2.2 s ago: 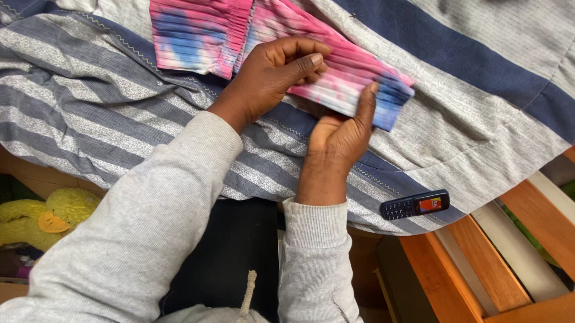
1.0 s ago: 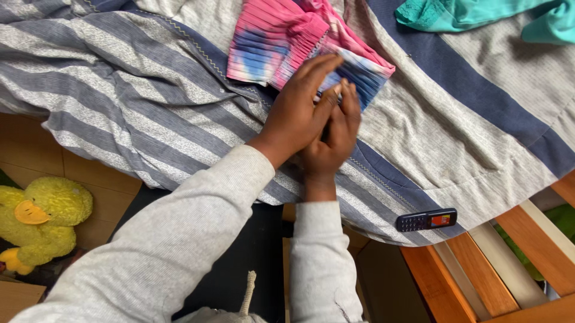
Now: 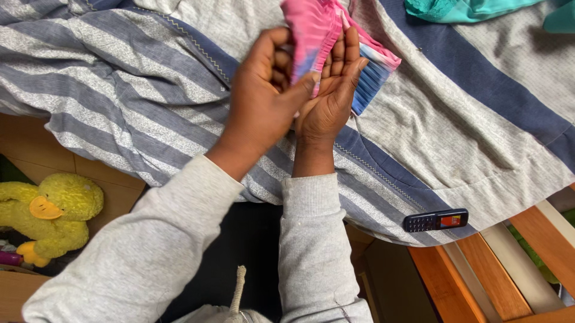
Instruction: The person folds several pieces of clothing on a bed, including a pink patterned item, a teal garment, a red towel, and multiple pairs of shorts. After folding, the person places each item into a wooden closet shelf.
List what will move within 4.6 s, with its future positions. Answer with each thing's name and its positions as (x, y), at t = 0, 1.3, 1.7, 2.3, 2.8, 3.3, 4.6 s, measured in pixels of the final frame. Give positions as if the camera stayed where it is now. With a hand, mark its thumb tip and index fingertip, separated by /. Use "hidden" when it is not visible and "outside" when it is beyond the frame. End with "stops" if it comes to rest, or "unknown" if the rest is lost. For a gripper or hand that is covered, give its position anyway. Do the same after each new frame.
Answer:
pink and blue tie-dye leggings: (322, 34) (357, 62) (359, 68) (356, 76) (355, 81) outside hidden
left hand: (316, 78)/(302, 41) (357, 94)/(368, 70) (354, 51)/(337, 28) (358, 70)/(340, 55) (354, 61)/(362, 49) outside unknown
right hand: (368, 66)/(351, 28) (373, 91)/(380, 81) (393, 97)/(419, 94) (436, 92)/(435, 77) (393, 94)/(396, 63) (364, 47)/(337, 12) unknown

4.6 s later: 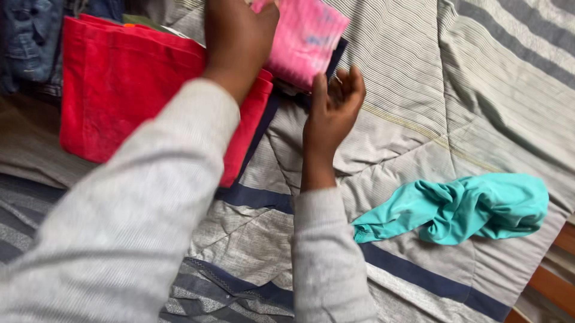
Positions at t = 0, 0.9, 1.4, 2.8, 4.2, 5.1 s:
teal leggings: (458, 208) (355, 220) (337, 233) hidden hidden hidden
left hand: (274, 4)/outside (341, 271)/(338, 243) (295, 304)/(280, 279) unknown
right hand: (320, 80)/(349, 69) outside (340, 288)/(354, 285) unknown

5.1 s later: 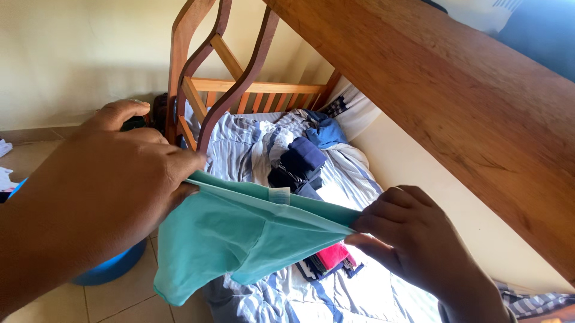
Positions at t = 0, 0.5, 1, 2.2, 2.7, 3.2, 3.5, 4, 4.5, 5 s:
teal leggings: (247, 238) (252, 217) (241, 238) (249, 239) (269, 254) (258, 256) (263, 250) (259, 248) (285, 314) outside
left hand: (185, 199)/(178, 174) (184, 146)/(187, 115) (253, 140)/(273, 132) (259, 191)/(266, 180) (274, 226)/(273, 162) (291, 227)/(296, 209) (296, 226)/(305, 206) (265, 202)/(269, 196) (271, 264)/(271, 263) (295, 293)/(292, 290)
right hand: (347, 244)/(350, 229) (350, 206)/(355, 190) (293, 170)/(299, 148) (297, 247)/(299, 223) (296, 218)/(303, 178) (312, 241)/(323, 193) (265, 277)/(270, 250) outside outside outside

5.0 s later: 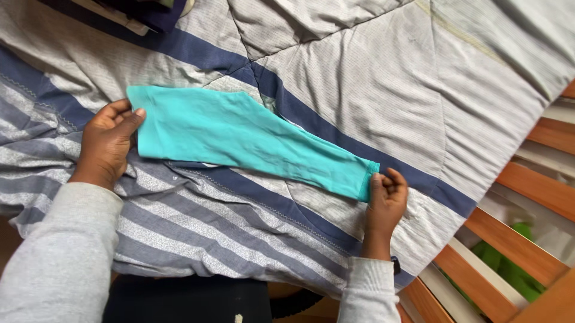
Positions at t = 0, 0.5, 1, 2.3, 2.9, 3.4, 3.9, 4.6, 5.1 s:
left hand: (143, 109)/(139, 98) (206, 101)/(220, 93) (207, 104)/(224, 97) (264, 155)/(261, 117) (228, 129)/(207, 99) (175, 119)/(151, 82) (180, 132)/(158, 87) (224, 149)/(221, 109) (281, 173)/(286, 134)
right hand: (378, 175)/(388, 169) (246, 135)/(238, 118) (370, 178)/(371, 161) (328, 160)/(335, 142) (207, 150)/(218, 123) (219, 128)/(233, 107) (212, 127)/(226, 106) (313, 150)/(330, 134) (336, 151)/(340, 161)

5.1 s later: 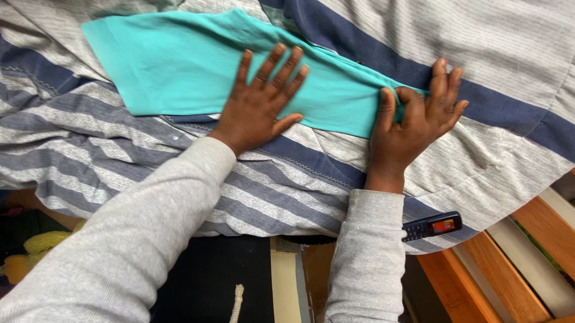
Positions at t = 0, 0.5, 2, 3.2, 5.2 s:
teal leggings: (252, 72) (252, 72) (252, 72) (238, 67) (263, 81)
left hand: (305, 120)/(307, 67) (315, 101)/(323, 57) (152, 57)/outside (121, 54)/(102, 20) unknown
right hand: (381, 84)/(386, 97) (303, 106)/(298, 81) (254, 63)/(239, 54) (378, 119)/(388, 97) (430, 87)/(427, 98)

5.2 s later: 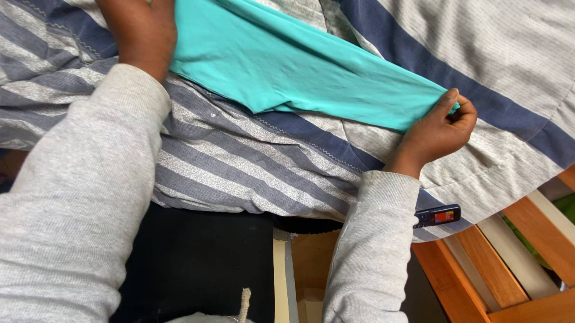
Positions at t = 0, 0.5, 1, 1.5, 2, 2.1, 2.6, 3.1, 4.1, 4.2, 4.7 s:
teal leggings: (292, 67) (284, 64) (284, 64) (284, 64) (289, 60) (302, 65) (344, 79) (346, 81) (352, 85) (352, 84) (343, 87)
right hand: (453, 88)/(447, 99) (303, 65)/(299, 58) (410, 67)/(412, 50) (349, 68)/(336, 38) (286, 49)/(271, 16) (303, 51)/(280, 18) (352, 102)/(316, 66) (302, 71)/(306, 56) (337, 70)/(333, 49) (346, 67)/(337, 45) (358, 84)/(350, 57)

